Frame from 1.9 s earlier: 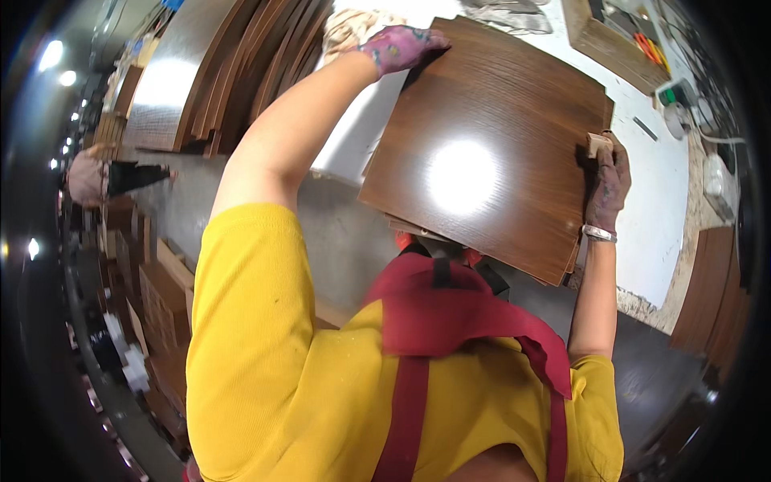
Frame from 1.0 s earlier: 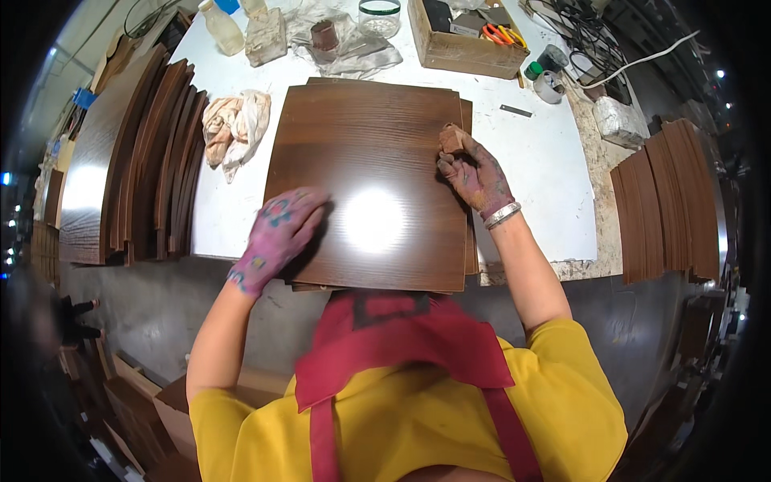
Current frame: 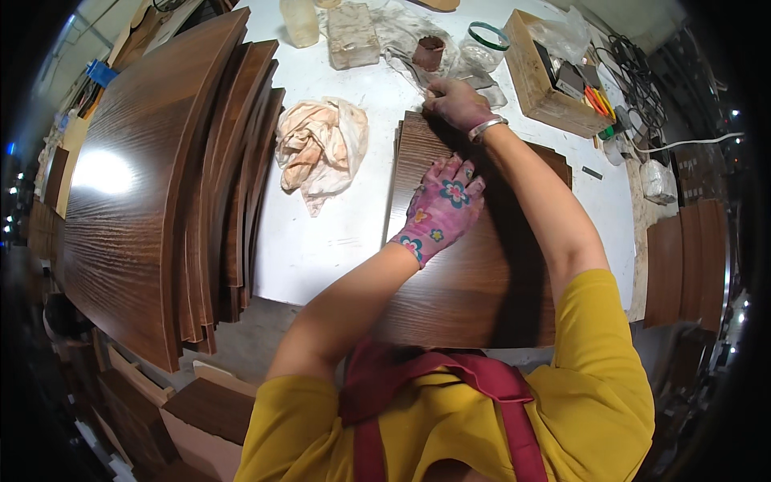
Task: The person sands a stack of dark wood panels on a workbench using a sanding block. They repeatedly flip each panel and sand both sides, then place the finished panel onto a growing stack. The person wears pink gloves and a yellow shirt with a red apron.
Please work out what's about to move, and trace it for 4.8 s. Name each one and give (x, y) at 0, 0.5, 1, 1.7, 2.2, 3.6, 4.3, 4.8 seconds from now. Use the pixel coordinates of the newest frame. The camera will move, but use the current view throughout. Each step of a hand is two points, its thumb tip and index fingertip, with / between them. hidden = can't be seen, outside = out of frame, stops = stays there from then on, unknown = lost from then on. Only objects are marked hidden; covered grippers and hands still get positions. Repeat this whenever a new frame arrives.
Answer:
small tan sanding block: (430, 96) (463, 109) (552, 143) (565, 157) (562, 233) (533, 344) (370, 343) (346, 328)
left hand: (476, 198)/(474, 182) (469, 197)/(476, 172) (458, 197)/(464, 167) (450, 193)/(461, 165) (450, 192)/(460, 164) (446, 214)/(460, 191) (451, 215)/(462, 189) (487, 298)/(497, 263)
right hand: (426, 103)/(431, 102) (462, 115)/(462, 110) (548, 147)/(554, 150) (564, 158)/(562, 145) (561, 239)/(564, 221) (528, 341)/(544, 339) (370, 353)/(375, 333) (358, 338)/(349, 328)

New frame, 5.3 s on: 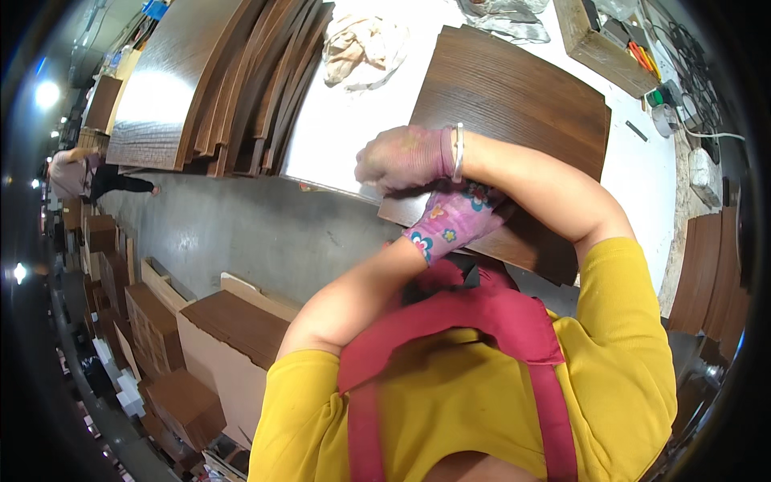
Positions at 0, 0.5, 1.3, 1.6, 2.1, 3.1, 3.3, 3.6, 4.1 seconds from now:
small tan sanding block: (366, 176) (416, 49) (619, 146) (605, 166) (613, 100) (168, 14) outside (595, 168) (582, 221)
dark wood panel: (504, 139) (504, 139) (504, 139) (502, 150) (440, 74) (196, 54) (191, 31) stops
left hand: (504, 212)/(508, 174) (503, 218)/(515, 180) (364, 208)/(361, 193) (391, 206)/(393, 204) (274, 156)/(273, 146) (125, 110)/(127, 95) (99, 115)/(101, 97) (426, 204)/(458, 186) (537, 115)/(540, 90)
right hand: (379, 190)/(378, 180) (428, 64)/(413, 56) (627, 148)/(617, 136) (618, 176)/(605, 151) (630, 112)/(616, 83) (156, 23)/(167, 9) outside (605, 178)/(595, 162) (596, 228)/(576, 206)

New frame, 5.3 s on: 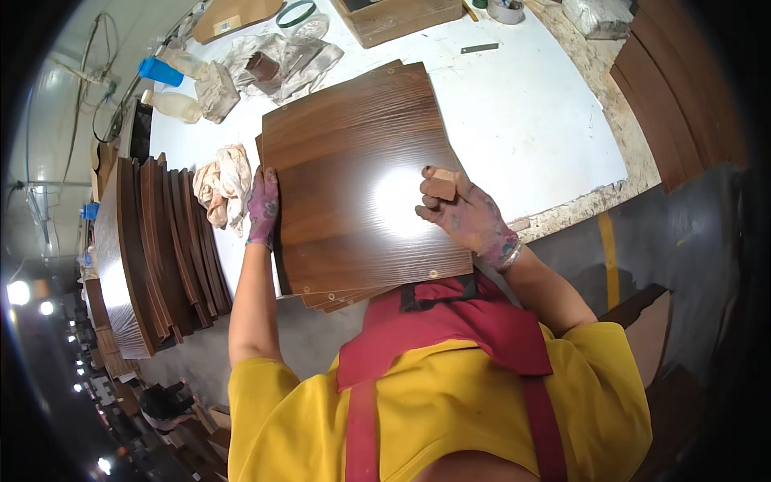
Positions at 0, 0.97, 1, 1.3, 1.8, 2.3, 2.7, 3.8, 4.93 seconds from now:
small tan sanding block: (442, 184) (275, 109) (273, 108) (279, 108) (376, 57) (416, 56) (421, 65) (485, 229) (492, 275)
left hand: (272, 173)/(260, 166) (353, 178)/(344, 153) (354, 177)/(344, 153) (349, 179)/(338, 151) (338, 182)/(326, 149) (328, 184)/(318, 151) (322, 182)/(318, 150) (319, 173)/(312, 144) (345, 211)/(341, 179)
right hand: (461, 172)/(426, 173) (270, 117)/(277, 111) (270, 115)/(277, 110) (277, 113)/(284, 108) (373, 64)/(377, 61) (415, 58)/(411, 46) (415, 62)/(413, 54) (483, 231)/(480, 216) (479, 279)/(496, 262)

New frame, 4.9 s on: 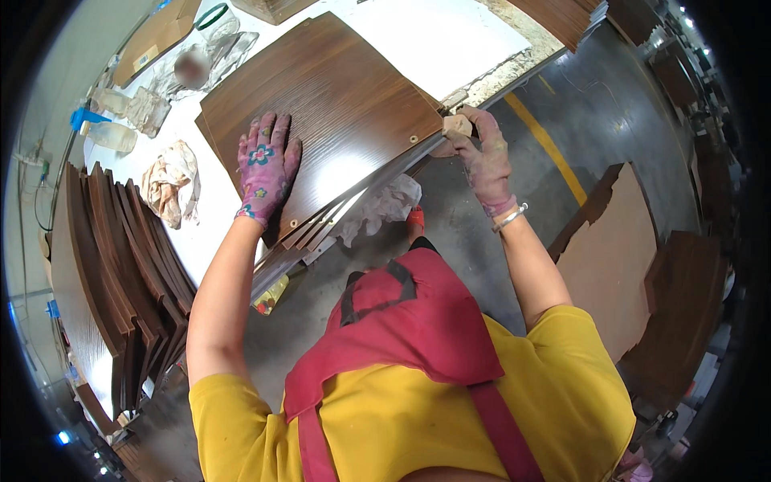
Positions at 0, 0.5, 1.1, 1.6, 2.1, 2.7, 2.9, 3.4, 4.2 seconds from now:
small tan sanding block: (457, 127) (440, 132) (271, 302) (247, 181) (261, 257) (204, 145) (198, 117) (335, 12) (372, 28)
dark wood panel with corner holes: (316, 123) (316, 123) (316, 123) (316, 123) (316, 123) (316, 123) (316, 123) (316, 123) (301, 99)
left hand: (296, 143)/(284, 116) (285, 148)/(282, 121) (291, 146)/(285, 118) (313, 145)/(308, 118) (354, 148)/(324, 116) (355, 149)/(322, 124) (355, 147)/(321, 125) (271, 215)/(245, 207) (261, 152)/(247, 163)
right hand: (447, 133)/(454, 117) (425, 137)/(437, 119) (278, 301)/(268, 285) (256, 191)/(235, 180) (269, 255)/(259, 257) (216, 142)/(206, 148) (206, 116)/(197, 118) (333, 10)/(325, 10) (377, 15)/(371, 15)

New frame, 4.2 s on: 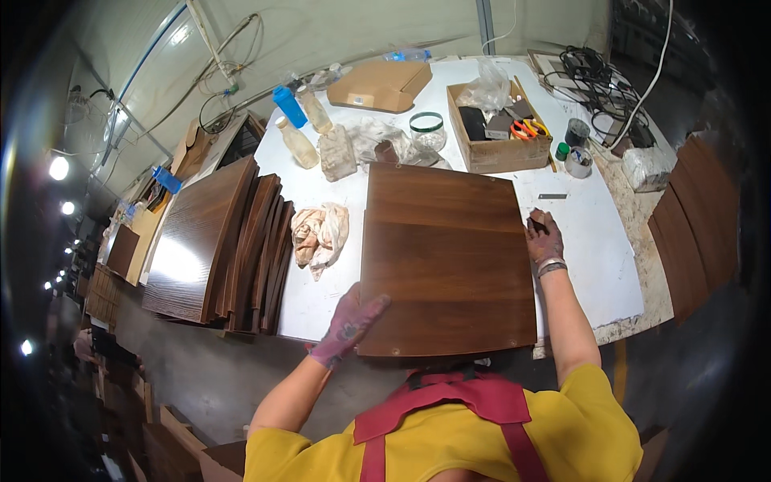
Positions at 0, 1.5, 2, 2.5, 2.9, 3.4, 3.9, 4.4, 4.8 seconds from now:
small tan sanding block: (536, 224) (526, 269) (536, 267) (536, 267) (420, 210) (382, 204) (404, 200) (505, 182) (495, 197)
dark wood panel with corner holes: (446, 259) (437, 283) stops
left hand: (386, 297)/(375, 286) (368, 246)/(358, 232) (426, 257)/(427, 232) (411, 226)/(404, 206) (435, 279)/(434, 257) (440, 283)/(436, 264) (436, 282)/(437, 255) (425, 282)/(428, 254) (417, 283)/(423, 255)
right hand: (546, 215)/(542, 210) (541, 266)/(526, 258) (550, 263)/(533, 259) (549, 264)/(533, 260) (418, 211)/(419, 201) (374, 206)/(377, 197) (400, 201)/(402, 200) (501, 186)/(501, 181) (494, 197)/(491, 186)

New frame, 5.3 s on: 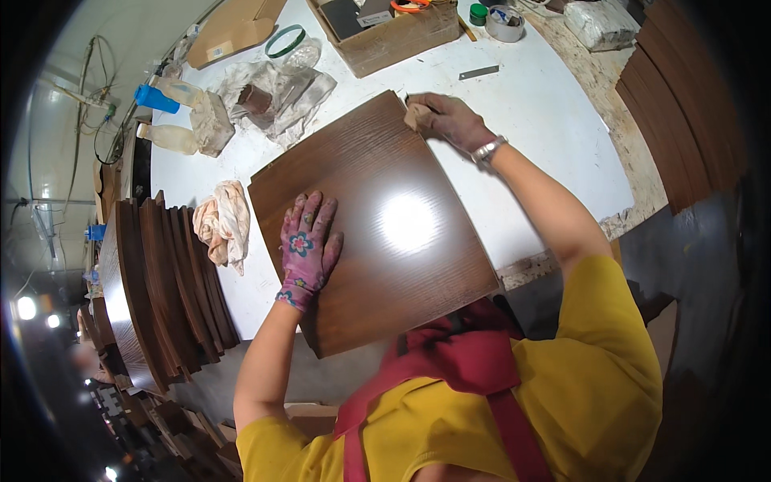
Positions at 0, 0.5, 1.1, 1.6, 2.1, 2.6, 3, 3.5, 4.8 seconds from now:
small tan sanding block: (418, 118) (497, 269) (488, 296) (460, 309) (319, 370) (525, 269) (304, 331) (307, 352) (331, 108)
left hand: (338, 235)/(331, 201) (331, 228)/(326, 196) (338, 216)/(332, 187) (341, 212)/(332, 183) (343, 212)/(334, 182) (344, 217)/(335, 192) (429, 257)/(408, 224) (424, 267)/(392, 238) (351, 304)/(331, 284)
right hand: (417, 117)/(408, 104) (495, 274)/(489, 251) (477, 301)/(493, 284) (451, 311)/(467, 296) (324, 374)/(317, 361) (526, 283)/(536, 249) (313, 338)/(294, 321) (313, 351)/(304, 349) (327, 119)/(324, 100)

